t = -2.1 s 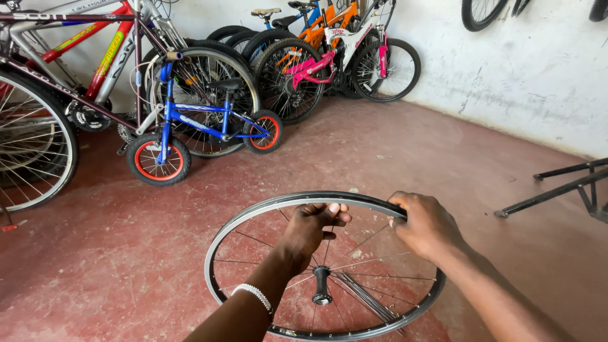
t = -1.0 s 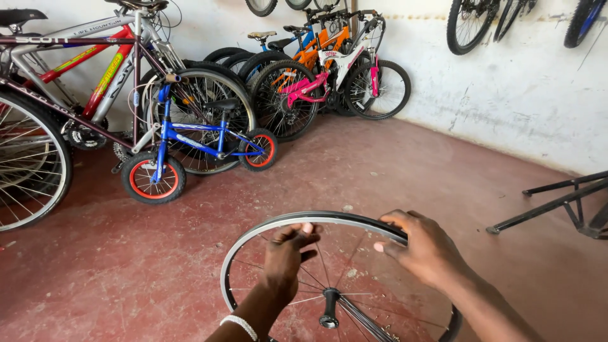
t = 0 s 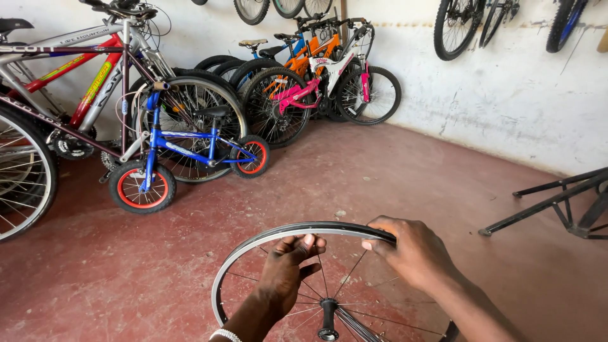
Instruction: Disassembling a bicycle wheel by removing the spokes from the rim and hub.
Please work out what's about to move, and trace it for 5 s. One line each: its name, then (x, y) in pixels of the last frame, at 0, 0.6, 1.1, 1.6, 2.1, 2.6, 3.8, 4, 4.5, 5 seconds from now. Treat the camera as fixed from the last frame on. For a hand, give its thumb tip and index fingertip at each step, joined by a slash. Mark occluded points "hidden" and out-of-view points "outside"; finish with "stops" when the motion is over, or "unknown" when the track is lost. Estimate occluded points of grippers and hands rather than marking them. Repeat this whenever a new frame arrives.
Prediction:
tireless bicycle wheel with silver and black rim: (329, 305) (328, 306) (327, 306) (329, 304) (339, 309) (334, 317) (343, 305) stops
left hand: (310, 236)/(313, 242) (309, 237)/(314, 239) (312, 240)/(313, 238) (311, 235)/(322, 240) (289, 245)/(286, 249) (283, 251)/(285, 250) (299, 237)/(291, 242) (299, 237)/(293, 239) (299, 239)/(302, 238) (297, 242)/(304, 235)
right hand: (372, 248)/(371, 242) (372, 247)/(369, 239) (372, 248)/(368, 242) (374, 244)/(375, 236) (397, 257)/(387, 243) (399, 265)/(387, 249) (410, 253)/(394, 238) (412, 251)/(396, 237) (416, 252)/(402, 235) (418, 254)/(408, 236)

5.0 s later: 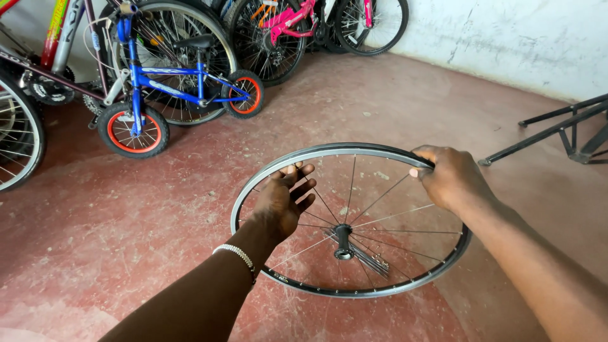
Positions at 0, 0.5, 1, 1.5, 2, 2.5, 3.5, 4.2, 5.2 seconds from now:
tireless bicycle wheel with silver and black rim: (343, 231) (314, 221) (300, 217) (293, 220) (323, 227) (325, 224) (337, 228) stops
left hand: (292, 169)/(299, 162) (356, 167)/(350, 165) (346, 167)/(347, 171) (346, 174)/(336, 171) (317, 164)/(318, 166) (297, 152)/(293, 153) (325, 162)/(320, 162) (323, 162)/(322, 161) (330, 156)/(334, 159)
right hand: (420, 175)/(411, 157) (382, 174)/(372, 154) (370, 181)/(357, 167) (364, 177)/(352, 169) (370, 167)/(352, 152) (375, 163)/(356, 147) (373, 162)/(362, 148) (373, 160)/(362, 148) (380, 159)/(369, 148)

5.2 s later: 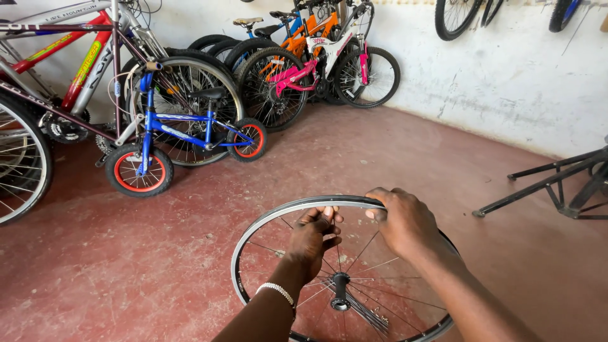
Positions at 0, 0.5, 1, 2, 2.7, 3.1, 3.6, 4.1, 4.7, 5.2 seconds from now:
left hand: (331, 208)/(335, 210) (333, 207)/(330, 207) (328, 206)/(333, 205) (333, 206)/(330, 204) (295, 210)/(284, 215) (333, 206)/(329, 209) (350, 213)/(345, 213) (345, 211)/(340, 210) (340, 216)/(336, 209) (342, 209)/(344, 210)
right hand: (378, 213)/(367, 202) (377, 212)/(367, 201) (378, 212)/(369, 201) (375, 211)/(367, 202) (382, 211)/(372, 201) (401, 223)/(395, 203) (386, 221)/(368, 208) stops

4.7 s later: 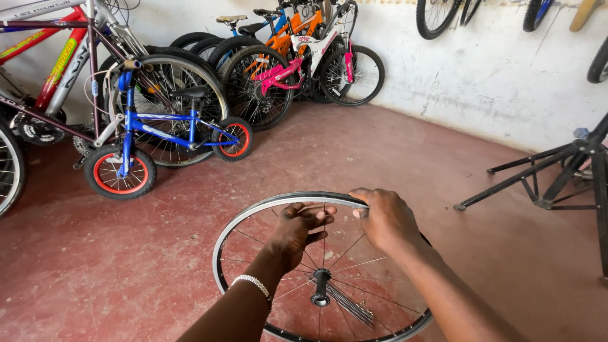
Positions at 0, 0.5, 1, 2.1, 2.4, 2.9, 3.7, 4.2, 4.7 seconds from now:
left hand: (323, 212)/(319, 206) (325, 206)/(327, 207) (326, 206)/(324, 204) (285, 205)/(280, 209) (306, 197)/(297, 198) (312, 204)/(314, 204) (313, 199)/(315, 201) (315, 201)/(310, 201) (301, 200)/(309, 202)
right hand: (364, 211)/(348, 202) (367, 212)/(350, 204) (364, 212)/(350, 202) (369, 210)/(354, 200) (375, 215)/(368, 203) (373, 217)/(367, 213) stops

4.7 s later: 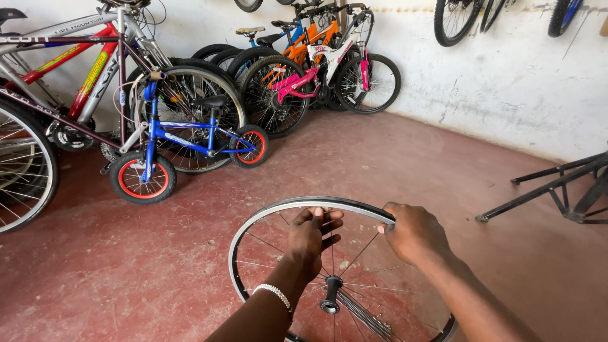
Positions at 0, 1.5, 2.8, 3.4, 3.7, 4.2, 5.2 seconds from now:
left hand: (318, 209)/(326, 212) (285, 227)/(287, 241) (344, 214)/(349, 219) (344, 226)/(345, 243) (314, 206)/(305, 204) (317, 232)/(299, 231) (311, 231)/(301, 229)
right hand: (392, 227)/(385, 229) (392, 224)/(382, 217) (385, 233)/(380, 219) (387, 234)/(378, 221) (385, 235)/(376, 223) (378, 250)/(389, 226) (382, 239)/(391, 224)

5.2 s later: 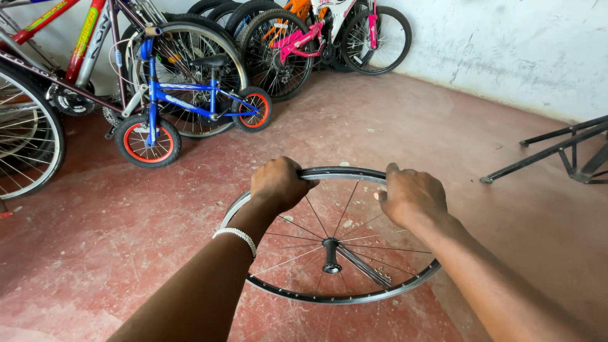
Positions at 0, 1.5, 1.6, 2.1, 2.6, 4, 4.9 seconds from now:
tireless bicycle wheel with silver and black rim: (331, 243) (330, 248) (330, 245) (322, 207) (325, 246) stops
left hand: (313, 186)/(303, 185) (295, 191)/(288, 193) (294, 192)/(289, 195) (297, 177)/(280, 177) (293, 196)/(280, 195) (293, 191)/(289, 187) (291, 188)/(289, 188)
right hand: (385, 193)/(395, 179) (394, 196)/(387, 205) (395, 196)/(388, 204) (379, 165)/(378, 166) (378, 194)/(379, 195) (394, 193)/(394, 166) (400, 195)/(405, 171)

